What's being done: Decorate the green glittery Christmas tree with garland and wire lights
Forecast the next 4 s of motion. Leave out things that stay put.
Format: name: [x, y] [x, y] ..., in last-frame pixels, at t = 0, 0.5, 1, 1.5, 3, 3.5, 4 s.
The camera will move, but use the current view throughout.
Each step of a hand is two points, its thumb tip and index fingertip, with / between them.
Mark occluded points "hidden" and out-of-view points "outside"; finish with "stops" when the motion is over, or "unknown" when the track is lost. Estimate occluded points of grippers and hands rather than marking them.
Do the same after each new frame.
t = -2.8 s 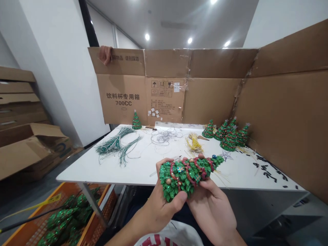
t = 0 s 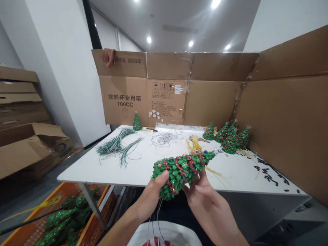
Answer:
green glittery Christmas tree with red garland: [179, 172] [187, 174] [199, 169] [194, 174] [156, 145] [157, 146] [161, 147]
yellow and white wire light: hidden hidden hidden hidden [199, 166] [200, 165] [211, 155]
left hand: [171, 169]/[180, 171] [166, 161]/[190, 165] [172, 172]/[171, 171] [180, 187]/[176, 165] [151, 152]/[161, 152] [153, 152]/[162, 153] [157, 155]/[166, 155]
right hand: [196, 183]/[196, 154] [201, 170]/[202, 154] [211, 165]/[212, 153] [206, 164]/[205, 151] [206, 170]/[207, 165] [206, 168]/[207, 162] [209, 159]/[211, 154]

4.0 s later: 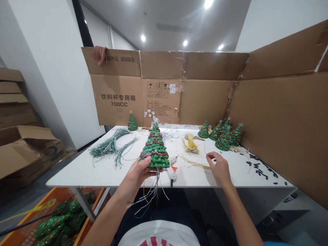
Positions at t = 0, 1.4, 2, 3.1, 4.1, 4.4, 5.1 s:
green glittery Christmas tree with red garland: [155, 148] [185, 177] [184, 175] [181, 174] [170, 164] [170, 165] [173, 165]
yellow and white wire light: [206, 153] [229, 156] [246, 168] [224, 173] [197, 192] [200, 187] [203, 208]
left hand: [152, 155]/[161, 156] [186, 203]/[176, 167] [181, 197]/[173, 163] [180, 209]/[175, 165] [175, 181]/[162, 157] [171, 180]/[170, 162] [165, 180]/[169, 159]
right hand: [204, 157]/[206, 152] [205, 160]/[204, 155] [201, 166]/[205, 160] [192, 184]/[188, 162] [182, 175]/[179, 160] [181, 182]/[180, 165] [178, 193]/[184, 167]

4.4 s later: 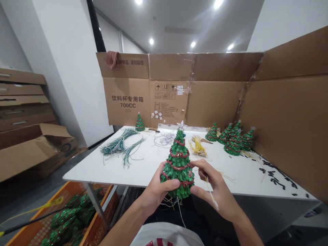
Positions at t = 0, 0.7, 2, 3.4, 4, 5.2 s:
green glittery Christmas tree with red garland: [178, 166] [181, 166] [172, 171] [177, 167] [170, 161] [180, 165]
yellow and white wire light: [210, 191] [213, 212] [204, 213] [205, 218] [203, 197] [213, 209]
left hand: [179, 181]/[178, 163] [174, 181]/[177, 160] [162, 168]/[177, 159] [179, 199]/[177, 159] [183, 179]/[164, 157] [169, 174]/[177, 158]
right hand: [190, 183]/[189, 166] [186, 194]/[193, 169] [188, 193]/[188, 175] [189, 191]/[189, 179] [185, 180]/[186, 168] [189, 194]/[193, 167]

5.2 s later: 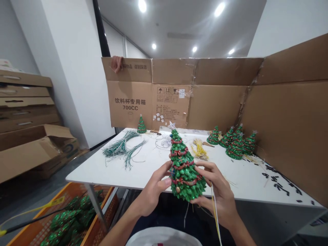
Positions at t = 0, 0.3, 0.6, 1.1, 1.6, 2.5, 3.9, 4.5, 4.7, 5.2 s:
green glittery Christmas tree with red garland: [182, 167] [179, 169] [177, 169] [178, 169] [179, 164] [179, 166] [177, 163] [175, 168] [176, 170] [178, 172]
yellow and white wire light: [215, 212] [207, 212] [204, 212] [203, 193] [199, 201] [200, 202] [203, 205] [192, 199] [205, 199] [206, 204]
left hand: [172, 176]/[180, 160] [184, 186]/[178, 161] [186, 185]/[179, 161] [185, 186]/[178, 160] [179, 176]/[176, 154] [180, 183]/[170, 160] [175, 171]/[170, 155] [182, 178]/[175, 158] [183, 182]/[174, 158] [183, 186]/[170, 159]
right hand: [192, 197]/[195, 170] [187, 195]/[190, 171] [185, 195]/[188, 172] [193, 193]/[190, 164] [184, 191]/[192, 163] [189, 190]/[189, 163] [186, 193]/[189, 173] [183, 194]/[191, 168] [191, 191]/[189, 167] [190, 198]/[188, 168]

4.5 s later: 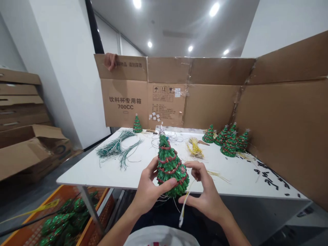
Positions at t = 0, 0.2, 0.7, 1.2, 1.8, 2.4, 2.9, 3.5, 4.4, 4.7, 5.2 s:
green glittery Christmas tree with red garland: [170, 167] [171, 169] [173, 171] [174, 165] [169, 169] [173, 174] [170, 170] [168, 173] [171, 168] stops
yellow and white wire light: [186, 198] [199, 198] [200, 203] [199, 202] [187, 202] [200, 211] [188, 208] [191, 212] [193, 208] stops
left hand: [176, 178]/[170, 158] [177, 182]/[169, 158] [177, 186]/[165, 159] [170, 175]/[166, 161] [172, 179]/[168, 159] [169, 183]/[163, 161] [168, 178]/[166, 154] [164, 177]/[160, 158] [164, 173]/[162, 159] [165, 173]/[163, 159] [170, 181]/[164, 156]
right hand: [177, 194]/[186, 168] [186, 191]/[184, 167] [184, 197]/[183, 167] [181, 190]/[188, 167] [177, 193]/[183, 168] [181, 205]/[183, 169] [174, 197]/[183, 171] [181, 201]/[180, 170] [177, 196]/[185, 168] [176, 194]/[185, 167] [177, 190]/[186, 166]

